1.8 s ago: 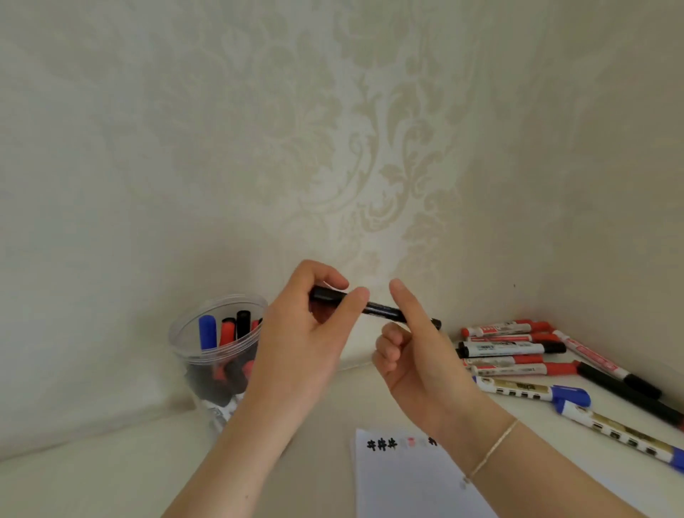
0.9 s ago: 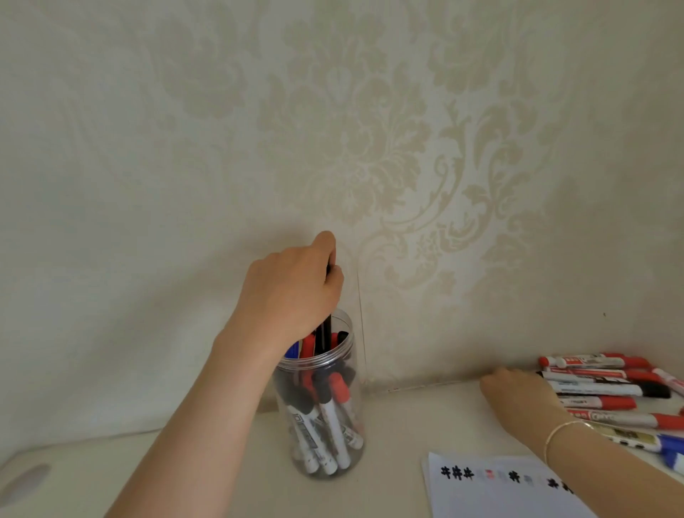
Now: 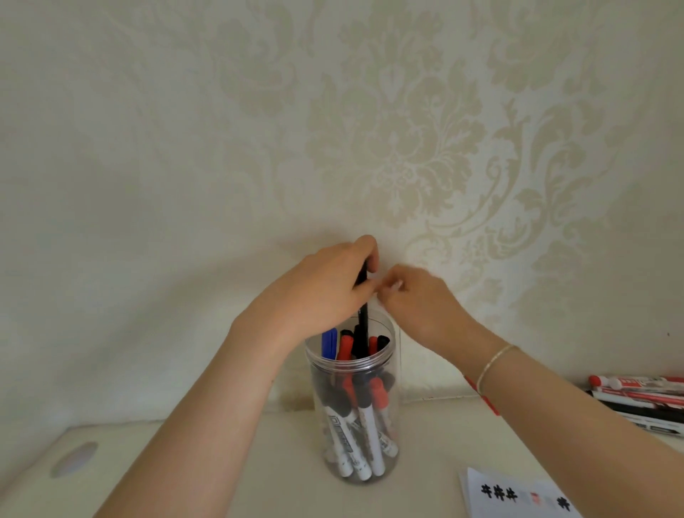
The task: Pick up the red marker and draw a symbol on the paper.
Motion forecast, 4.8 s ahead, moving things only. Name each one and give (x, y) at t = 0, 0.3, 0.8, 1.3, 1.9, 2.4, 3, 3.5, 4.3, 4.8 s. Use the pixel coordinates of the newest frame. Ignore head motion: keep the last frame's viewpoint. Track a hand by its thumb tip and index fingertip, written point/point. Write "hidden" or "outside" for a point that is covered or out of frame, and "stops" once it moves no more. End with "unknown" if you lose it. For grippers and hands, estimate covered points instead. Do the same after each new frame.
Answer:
slim black marker: (362, 308) (367, 302) (342, 311) (350, 293) (337, 354) (340, 356) hidden hidden hidden hidden
red-capped white marker: (470, 385) (454, 377) (456, 392) (459, 389) (462, 385) (464, 381) (512, 322) (634, 326) outside (673, 432)
left hand: (379, 277)/(374, 269) (380, 288)/(385, 258) (350, 283)/(352, 284) (355, 254)/(357, 257) (352, 332)/(356, 335) (359, 327)/(360, 328) (514, 335)/(494, 357) (592, 356)/(597, 387) (604, 429)/(541, 412) (529, 506)/(495, 452)
right hand: (385, 291)/(376, 296) (386, 334)/(381, 332) (385, 325)/(370, 329) (386, 324)/(371, 329) (383, 321)/(376, 328) (379, 300)/(384, 304) (520, 262)/(522, 250) (537, 321)/(577, 341) outside (581, 392)/(599, 409)

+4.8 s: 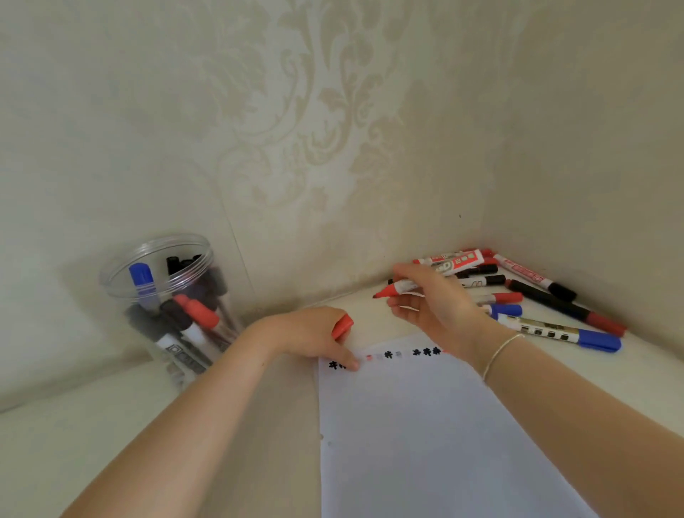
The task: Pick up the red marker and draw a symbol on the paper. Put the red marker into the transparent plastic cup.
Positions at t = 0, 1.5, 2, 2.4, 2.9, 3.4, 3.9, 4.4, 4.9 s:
red-capped white marker: (430, 274) (370, 328) (368, 328) (379, 324) (380, 327) (346, 329) (331, 321) (355, 302) (157, 175)
left hand: (362, 367)/(334, 336) (328, 380)/(337, 346) (325, 382)/(337, 347) (325, 376)/(337, 348) (318, 346)/(323, 345) (312, 330)/(328, 335) (297, 307)/(308, 334) (334, 293)/(331, 301) (184, 165)/(174, 166)
right hand: (388, 269)/(398, 277) (342, 340)/(356, 350) (340, 342)/(355, 349) (348, 334)/(358, 343) (349, 311)/(352, 328) (336, 301)/(318, 324) (349, 296)/(357, 314) (382, 281)/(395, 294) (353, 253)/(365, 272)

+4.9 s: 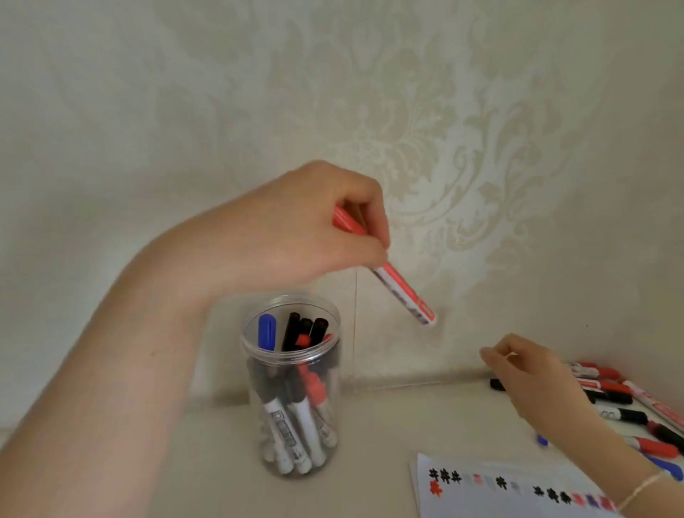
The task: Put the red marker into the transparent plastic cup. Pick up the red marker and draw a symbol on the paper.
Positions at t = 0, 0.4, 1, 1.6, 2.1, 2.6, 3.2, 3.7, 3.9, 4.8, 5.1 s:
red-capped white marker: (383, 267) (289, 282) (306, 316) (311, 346) (313, 341) (317, 343) (317, 343) (317, 343) (317, 343) hidden hidden
red-capped white marker: (636, 444) (636, 444) (636, 444) (594, 424) (588, 425) (457, 321) (490, 329) (494, 328) (573, 297) (508, 436) (512, 437)
left hand: (393, 254)/(391, 257) (298, 248)/(287, 256) (313, 297)/(317, 294) (331, 341)/(326, 346) (333, 275)/(337, 288) (461, 359)/(446, 359) (480, 360)/(469, 391) (482, 363)/(447, 378) (456, 385)/(419, 391) outside/(437, 457) outside/(438, 459)
right hand: (481, 348)/(494, 374) (527, 412)/(512, 367) (519, 409)/(504, 400) (510, 402)/(499, 402) (515, 404)/(493, 391) (488, 275)/(481, 277) (442, 334)/(460, 346) (464, 335)/(477, 354) (528, 300)/(527, 317) (467, 447)/(478, 461) (470, 449)/(481, 460)

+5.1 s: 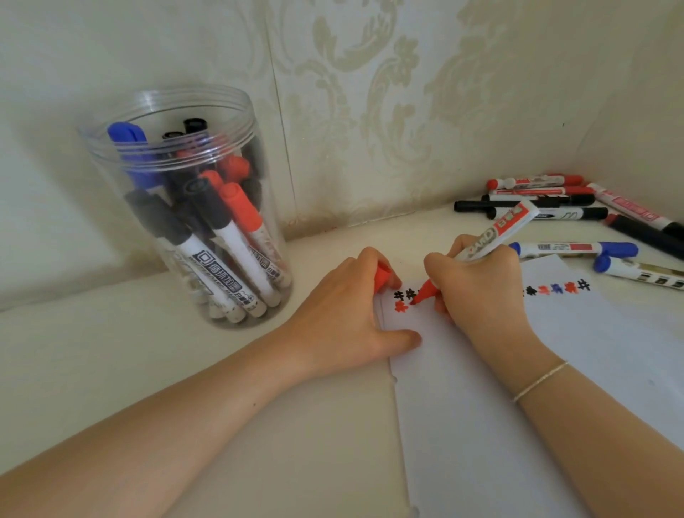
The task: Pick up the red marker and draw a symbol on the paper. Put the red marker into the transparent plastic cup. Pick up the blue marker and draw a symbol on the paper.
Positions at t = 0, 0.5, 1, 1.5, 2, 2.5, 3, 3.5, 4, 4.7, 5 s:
red-capped white marker: (476, 252) (472, 252) (475, 251) (465, 256) (439, 260) (400, 261) (409, 89) outside (209, 50) (389, 123) (388, 116)
transparent plastic cup: (203, 208) (203, 208) (203, 208) (203, 208) (203, 208) (203, 208) (203, 208) (203, 208) (239, 229) (378, 196) (368, 184)
left hand: (422, 338)/(400, 279) (423, 337)/(401, 279) (421, 336)/(400, 280) (375, 280)/(391, 251) (381, 280)/(399, 274) (362, 239)/(364, 294) (348, 15)/(345, 148) outside outside (398, 87)/(386, 115) (679, 53)/outside
right hand: (434, 266)/(446, 273) (432, 266)/(441, 278) (437, 261)/(455, 272) (436, 230)/(444, 249) (408, 242)/(423, 259) (412, 220)/(430, 259) (451, 39)/(472, 128) outside/(233, 55) (267, 108)/(241, 90) (454, 65)/(429, 51) (562, 196)/(530, 183)

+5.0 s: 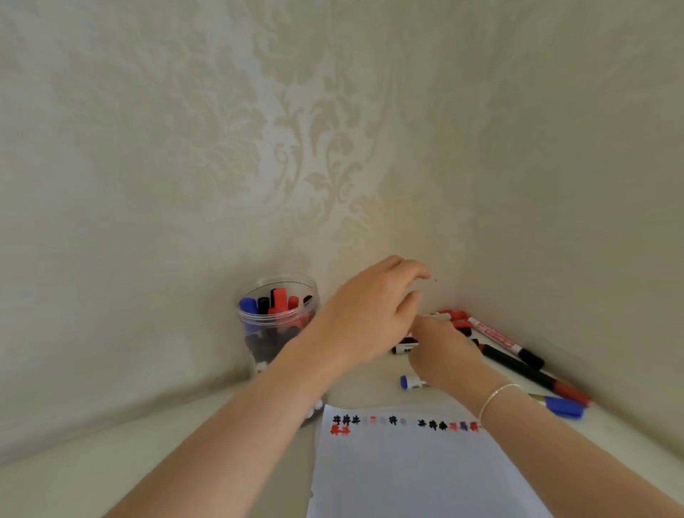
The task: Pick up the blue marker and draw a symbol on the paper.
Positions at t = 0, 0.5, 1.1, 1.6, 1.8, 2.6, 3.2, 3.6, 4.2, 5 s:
blue-capped white marker: (419, 381) (435, 373) (441, 324) (437, 311) (430, 320) (467, 336) (463, 382) (423, 390) stops
white paper sheet with symbols: (422, 468) (422, 468) (422, 468) (422, 468) (422, 468) (449, 501) outside (449, 486) (447, 473) (447, 473)
left hand: (417, 284)/(432, 264) (421, 373)/(422, 373) (441, 354)/(427, 375) (426, 329)/(407, 367) (427, 327)/(398, 368) (436, 478)/(411, 413) (414, 483)/(389, 411) (400, 469)/(379, 402) (387, 453)/(376, 406) (383, 438)/(377, 407)
right hand: (422, 343)/(405, 332) (459, 368)/(445, 368) (401, 328)/(423, 332) (402, 320)/(404, 339) (406, 318)/(406, 334) (435, 334)/(445, 341) (432, 372)/(441, 378) (396, 397)/(410, 400) (391, 402)/(407, 408) (396, 396)/(414, 403)

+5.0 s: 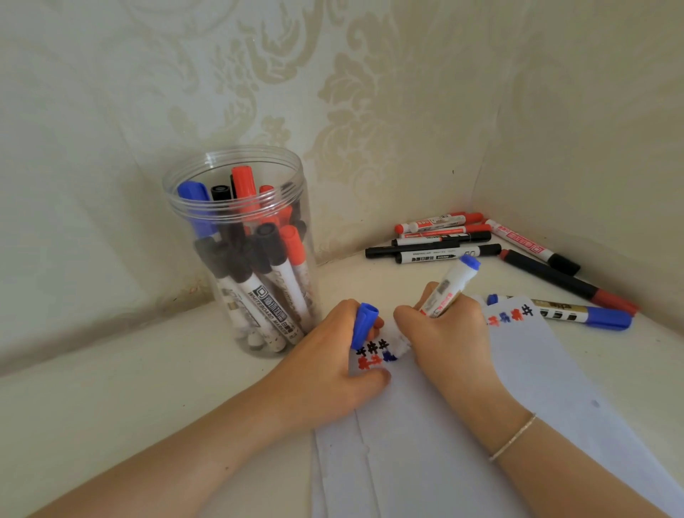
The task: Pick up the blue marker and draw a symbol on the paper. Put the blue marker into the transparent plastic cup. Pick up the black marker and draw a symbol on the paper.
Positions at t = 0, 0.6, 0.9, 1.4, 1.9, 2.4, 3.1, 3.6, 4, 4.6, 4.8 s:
blue-capped white marker: (437, 304) (453, 302) (422, 304) (460, 247) (463, 222) (409, 158) (209, 85) (256, 137) (222, 91) (134, 7) (212, 81)
black marker: (413, 248) (413, 248) (413, 248) (413, 248) (413, 248) (413, 248) (413, 248) (373, 261) (385, 182) (325, 152) (345, 136)
transparent plastic cup: (250, 252) (250, 252) (250, 252) (250, 252) (250, 252) (250, 252) (250, 252) (250, 252) (250, 252) (261, 249) (269, 253)
left hand: (389, 362)/(380, 326) (375, 323)/(379, 328) (360, 325)/(380, 319) (394, 294)/(426, 309) (451, 210)/(433, 272) (358, 86)/(320, 212) (213, 3)/outside (261, 42)/(267, 65) outside outside outside
right hand: (403, 312)/(429, 320) (421, 279)/(431, 303) (388, 292)/(396, 304) (426, 224)/(451, 249) (490, 126)/(517, 173) (439, 78)/(488, 160) (422, 247)/(412, 212) (384, 269)/(379, 258) (372, 198)/(383, 194) (302, 175)/(295, 205) (315, 177)/(297, 198)

